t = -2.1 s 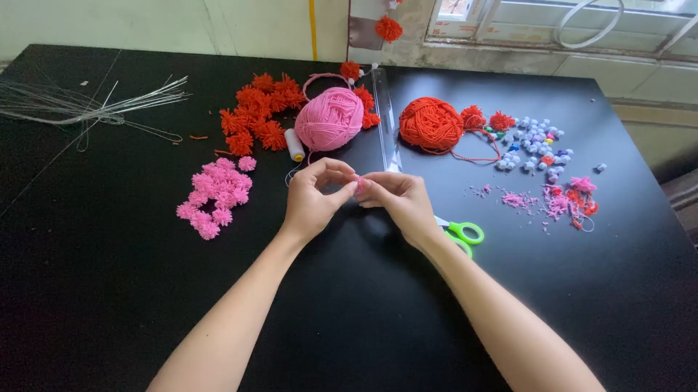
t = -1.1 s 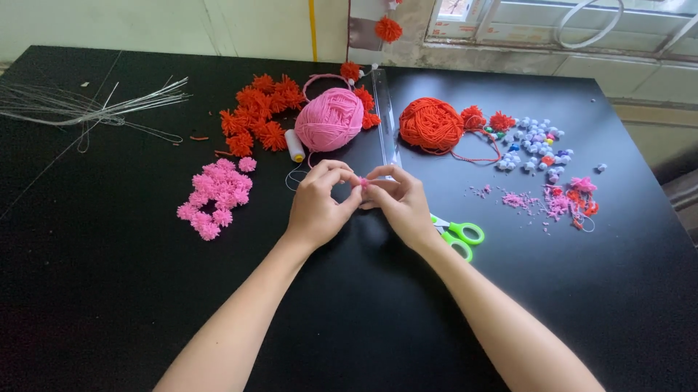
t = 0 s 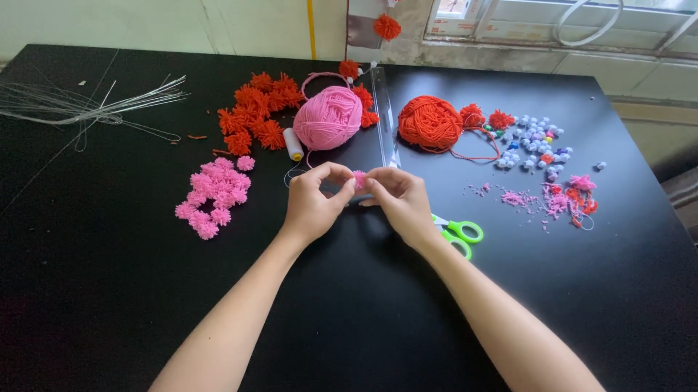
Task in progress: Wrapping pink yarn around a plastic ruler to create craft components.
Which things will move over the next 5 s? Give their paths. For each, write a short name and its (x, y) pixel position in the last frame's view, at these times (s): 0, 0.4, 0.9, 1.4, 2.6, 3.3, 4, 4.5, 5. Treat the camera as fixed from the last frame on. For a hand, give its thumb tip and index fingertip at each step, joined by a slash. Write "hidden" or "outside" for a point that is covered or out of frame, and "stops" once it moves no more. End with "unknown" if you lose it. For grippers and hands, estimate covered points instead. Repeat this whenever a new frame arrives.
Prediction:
left hand: (356, 181)/(355, 178) (356, 183)/(358, 172) (356, 182)/(359, 171) (354, 179)/(360, 169) (354, 177)/(359, 165) (355, 176)/(358, 153) (360, 183)/(359, 165) (358, 178)/(357, 161) (362, 182)/(357, 156)

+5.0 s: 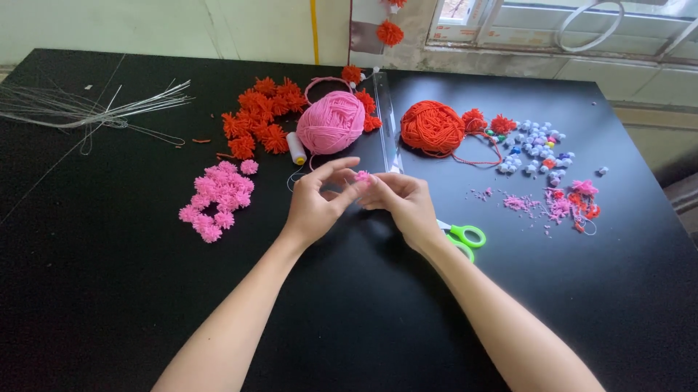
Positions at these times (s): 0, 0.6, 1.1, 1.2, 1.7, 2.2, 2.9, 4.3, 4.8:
small pink pom-pom: (362, 177) (364, 180) (363, 180) (364, 181) (365, 183) (365, 185) (364, 184) (346, 165) (244, 168)
left hand: (366, 185)/(361, 160) (367, 187)/(367, 167) (369, 186)/(368, 167) (368, 185)/(369, 170) (366, 190)/(371, 169) (376, 203)/(371, 167) (369, 199)/(367, 171) (358, 173)/(350, 160) (251, 188)/(258, 165)
right hand: (365, 176)/(361, 179) (370, 173)/(362, 175) (365, 176)/(364, 176) (371, 171)/(364, 175) (374, 170)/(361, 185) (368, 178)/(365, 178) (368, 176)/(364, 177) (381, 162)/(361, 171) (375, 167)/(357, 177)

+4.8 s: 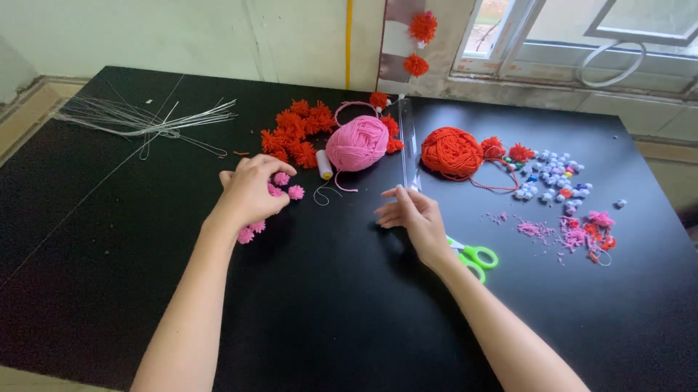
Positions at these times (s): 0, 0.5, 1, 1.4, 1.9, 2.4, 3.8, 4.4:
clear plastic ruler: (409, 150) (409, 150) (409, 150) (409, 150) (410, 157) (403, 161) (406, 181) (440, 204)
left hand: (285, 197)/(293, 176) (294, 201)/(303, 191) (295, 202)/(291, 187) (286, 158)/(285, 161) (379, 213)/(379, 215) (397, 228)/(392, 209) (406, 227)/(393, 233) (350, 193)/(345, 190)
right hand: (398, 186)/(381, 194) (391, 194)/(381, 199) (389, 194)/(379, 200) (389, 197)/(382, 195) (410, 180)/(421, 181) (391, 191)/(414, 170) (390, 172)/(411, 180) (411, 182)/(403, 164)

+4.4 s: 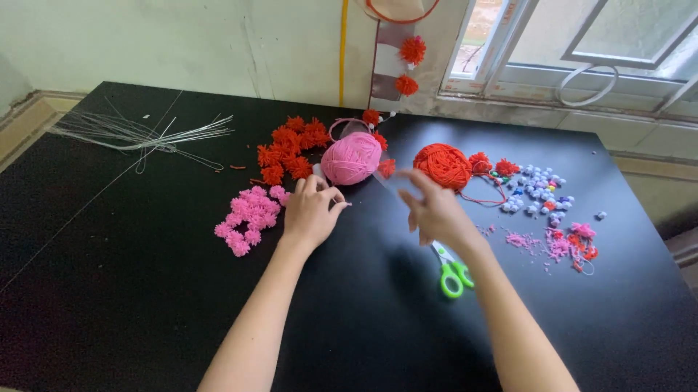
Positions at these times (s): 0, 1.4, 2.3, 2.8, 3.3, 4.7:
clear plastic ruler: (431, 216) (431, 219) (511, 137) (511, 144) (418, 211) (450, 241)
pink yarn ball: (351, 159) (361, 197) (305, 215) (350, 152) (361, 170) (361, 170)
left hand: (344, 206)/(339, 203) (345, 186)/(331, 184) (298, 196)/(320, 174) (355, 152)/(334, 136) (404, 205)/(402, 187) (398, 209)/(392, 211)
right hand: (403, 195)/(394, 178) (396, 191)/(395, 207) (528, 144)/(516, 167) (523, 143)/(508, 169) (393, 188)/(392, 204) (383, 203)/(391, 230)

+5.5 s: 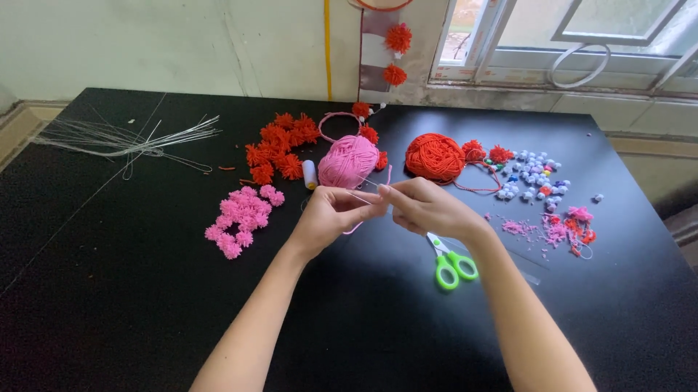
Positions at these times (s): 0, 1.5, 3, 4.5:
clear plastic ruler: (438, 226) (462, 233) (453, 234) (445, 226)
left hand: (384, 211)/(383, 201) (380, 207)/(383, 202) (381, 230)/(373, 243) (376, 213)/(381, 216)
right hand: (381, 190)/(378, 223) (391, 200)/(402, 229) (394, 219)/(406, 247) (378, 194)/(389, 225)

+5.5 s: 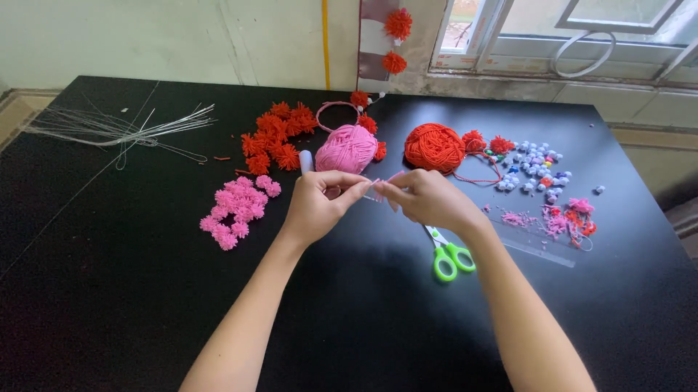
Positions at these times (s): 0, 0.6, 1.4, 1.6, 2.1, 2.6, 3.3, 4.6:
clear plastic ruler: (464, 223) (443, 220) (450, 226) (461, 227) (471, 227) (448, 218) (453, 226) (452, 221)
left hand: (366, 188)/(370, 181) (367, 187)/(368, 194) (377, 213)/(375, 223) (374, 208)/(372, 218) (372, 203)/(387, 187) (363, 185)/(368, 181) (374, 221)/(366, 221) (380, 214)/(384, 212)
right hand: (379, 185)/(390, 214) (374, 173)/(377, 203) (373, 223)/(398, 247) (371, 228)/(401, 250) (375, 190)/(392, 217) (384, 169)/(393, 203) (381, 223)/(406, 245) (377, 199)/(397, 229)

